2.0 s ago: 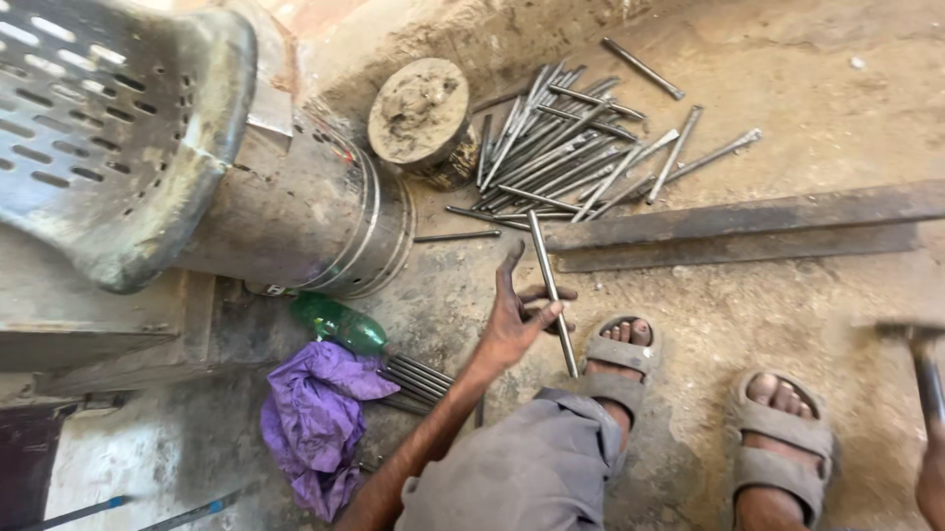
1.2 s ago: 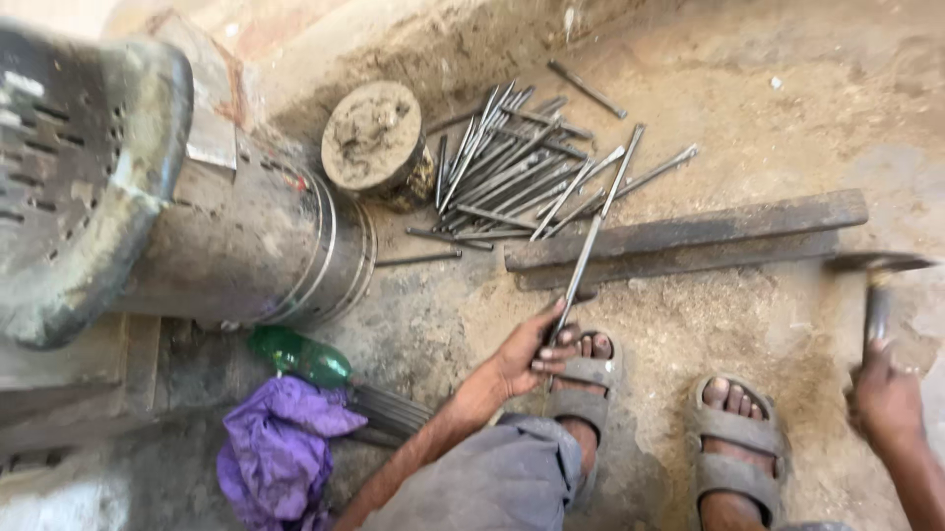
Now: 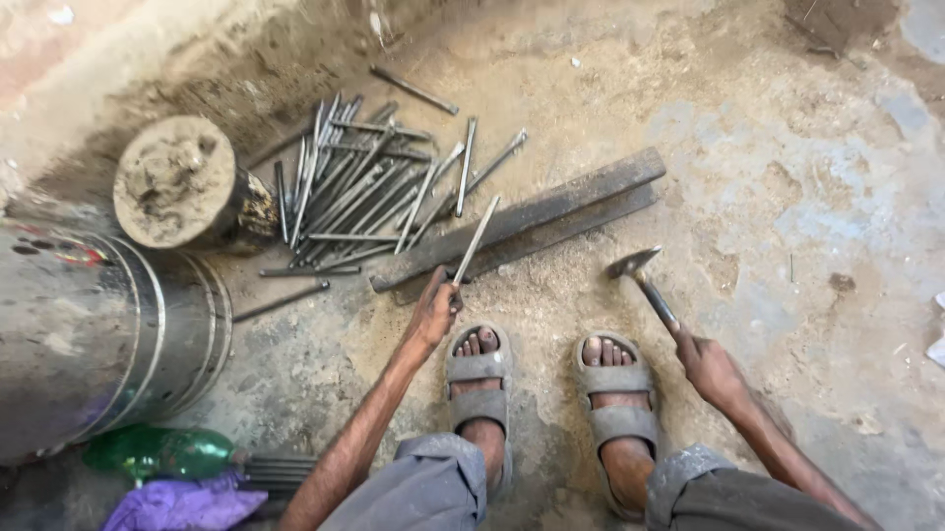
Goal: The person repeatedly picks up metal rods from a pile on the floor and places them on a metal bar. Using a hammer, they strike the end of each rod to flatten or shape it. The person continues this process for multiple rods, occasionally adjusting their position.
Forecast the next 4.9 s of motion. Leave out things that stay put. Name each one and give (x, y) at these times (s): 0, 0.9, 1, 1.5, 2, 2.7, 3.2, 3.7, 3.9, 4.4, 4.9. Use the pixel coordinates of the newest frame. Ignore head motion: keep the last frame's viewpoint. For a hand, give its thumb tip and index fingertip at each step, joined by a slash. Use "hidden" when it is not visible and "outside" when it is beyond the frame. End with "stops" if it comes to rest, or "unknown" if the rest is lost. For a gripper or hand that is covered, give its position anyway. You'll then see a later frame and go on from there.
hammer with dark handle: (656, 301) (581, 310) (593, 300) (636, 300) (633, 313) (607, 298) (596, 305) (628, 312) (626, 270) (610, 293) (611, 312)
metal rod: (472, 246) (454, 270) (451, 270) (449, 273) (457, 273) (461, 275) (479, 272) (492, 278) (482, 278) (485, 270) (494, 281)
left hand: (451, 287)/(445, 273) (433, 308)/(443, 310) (431, 310)/(439, 311) (431, 312)/(442, 312) (436, 309)/(442, 310) (441, 309)/(450, 308) (452, 311)/(454, 304) (461, 318)/(463, 310) (457, 315)/(461, 310) (460, 310)/(457, 296) (465, 317)/(469, 312)
right hand: (676, 325)/(679, 350) (609, 332)/(633, 333) (623, 319)/(638, 345) (662, 312)/(676, 329) (661, 331)/(685, 338) (634, 328)/(649, 338) (628, 327)/(642, 339) (660, 327)/(679, 324) (657, 307)/(677, 316) (641, 318)/(659, 326) (641, 334)/(664, 334)

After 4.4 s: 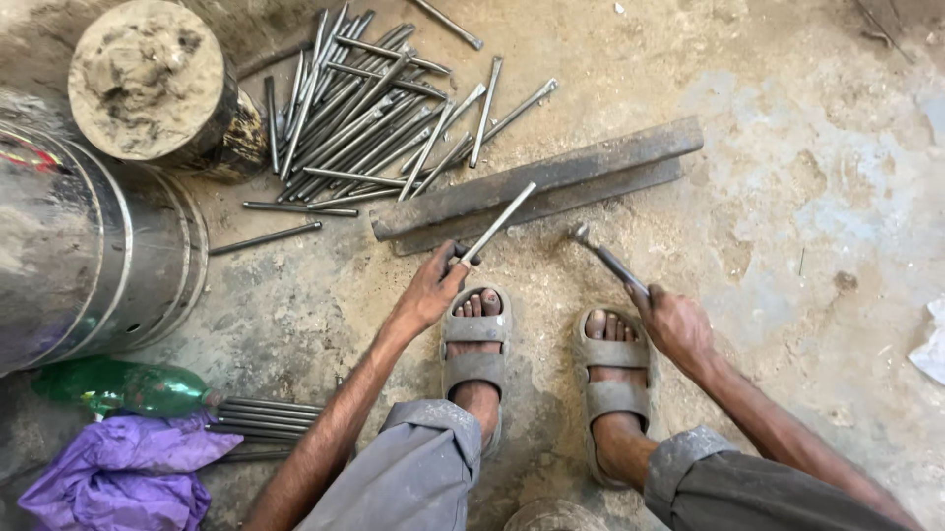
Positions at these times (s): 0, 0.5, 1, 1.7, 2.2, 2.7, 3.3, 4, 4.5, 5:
hammer with dark handle: (614, 265) (613, 284) (629, 274) (600, 203) (593, 214) (594, 202) (588, 198) (582, 204) (584, 204) (597, 195)
metal rod: (495, 227) (504, 240) (520, 217) (492, 209) (492, 204) (493, 201) (495, 197) (497, 196) (489, 197) (495, 190)
left hand: (464, 266)/(460, 251) (469, 275)/(472, 270) (482, 249)/(469, 227) (460, 232)/(454, 233) (474, 214)/(468, 213) unknown
right hand: (643, 294)/(657, 303) (642, 310)/(662, 312) (661, 300)/(664, 325) (623, 241)/(623, 269) (610, 230)/(616, 263) (636, 207)/(628, 238) (607, 239)/(605, 262) (618, 224)/(613, 241) (609, 233)/(612, 260) (615, 235)/(619, 254)

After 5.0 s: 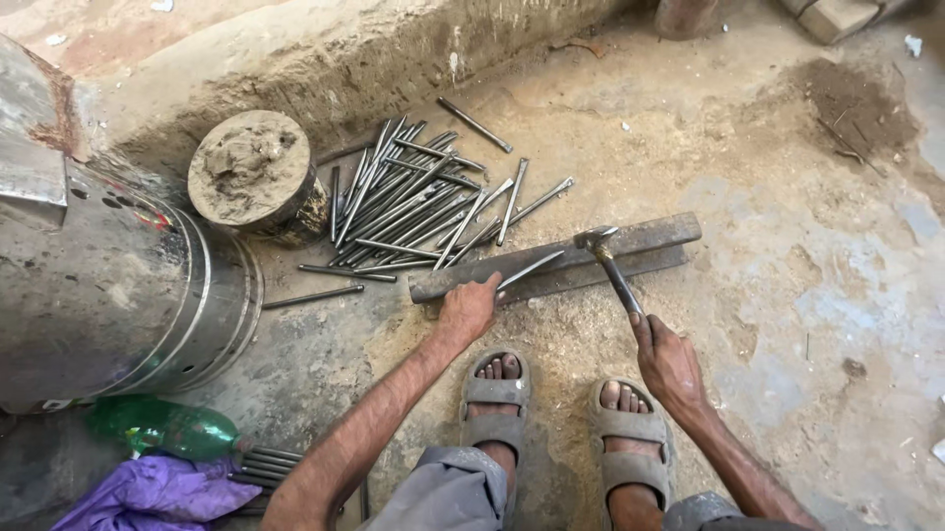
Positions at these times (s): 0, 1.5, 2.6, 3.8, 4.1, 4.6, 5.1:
hammer with dark handle: (619, 282) (659, 210) (597, 278) (599, 256) (593, 280) (597, 294) (631, 260)
metal rod: (524, 273) (523, 273) (512, 309) (524, 278) stops
left hand: (496, 298)/(492, 286) (481, 292)/(496, 268) (490, 317)/(493, 304) (489, 305)/(489, 297) stops
right hand: (637, 318)/(641, 338) (661, 289)/(655, 303) (611, 310)/(621, 328) (627, 304)/(624, 320) (613, 312)/(622, 324) (618, 331)/(625, 337) (645, 304)/(644, 328)

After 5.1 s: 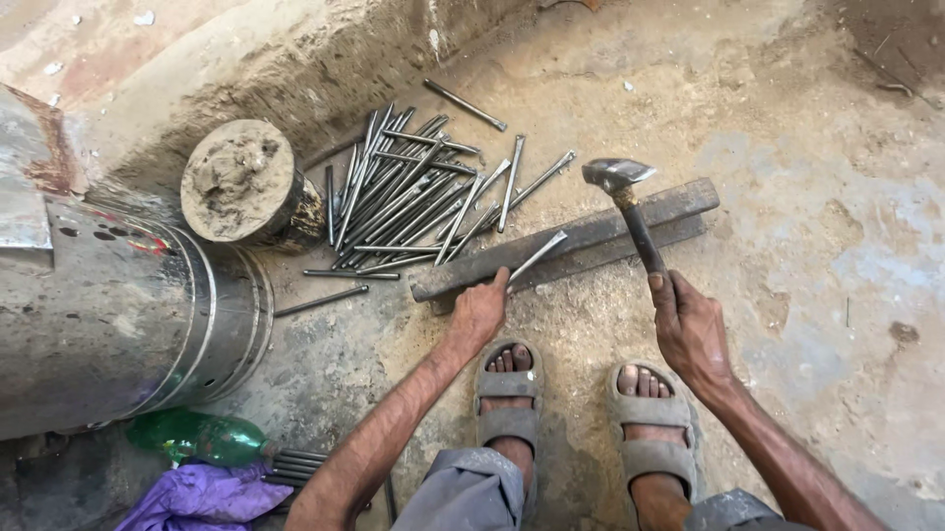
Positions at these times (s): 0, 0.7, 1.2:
hammer with dark handle: (642, 237) (600, 275) (608, 260)
right hand: (659, 286)/(662, 310) (629, 297)/(633, 308) (627, 292)/(639, 307)

